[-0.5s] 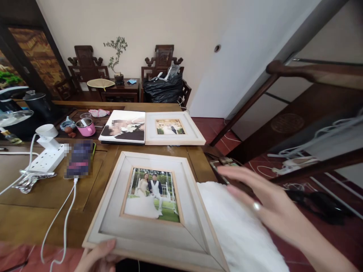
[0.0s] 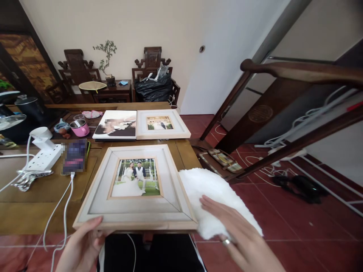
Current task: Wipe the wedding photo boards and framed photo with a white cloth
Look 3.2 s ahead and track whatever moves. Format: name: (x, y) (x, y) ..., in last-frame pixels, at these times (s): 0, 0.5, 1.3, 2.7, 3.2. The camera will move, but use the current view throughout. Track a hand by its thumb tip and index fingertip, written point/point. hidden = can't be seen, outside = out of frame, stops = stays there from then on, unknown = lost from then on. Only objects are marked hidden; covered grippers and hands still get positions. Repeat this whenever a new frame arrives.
light wooden frame with green garden wedding photo: (137, 181) (146, 178) (148, 182) (146, 177) (150, 176)
fluffy white cloth: (217, 201) (232, 199) hidden (190, 184) (177, 150)
left hand: (104, 220)/(97, 218) (117, 214)/(114, 208) (113, 207)/(108, 211) (117, 180)/(130, 166) (117, 179)/(131, 165)
right hand: (219, 229)/(204, 205) (247, 204)/(243, 197) unknown

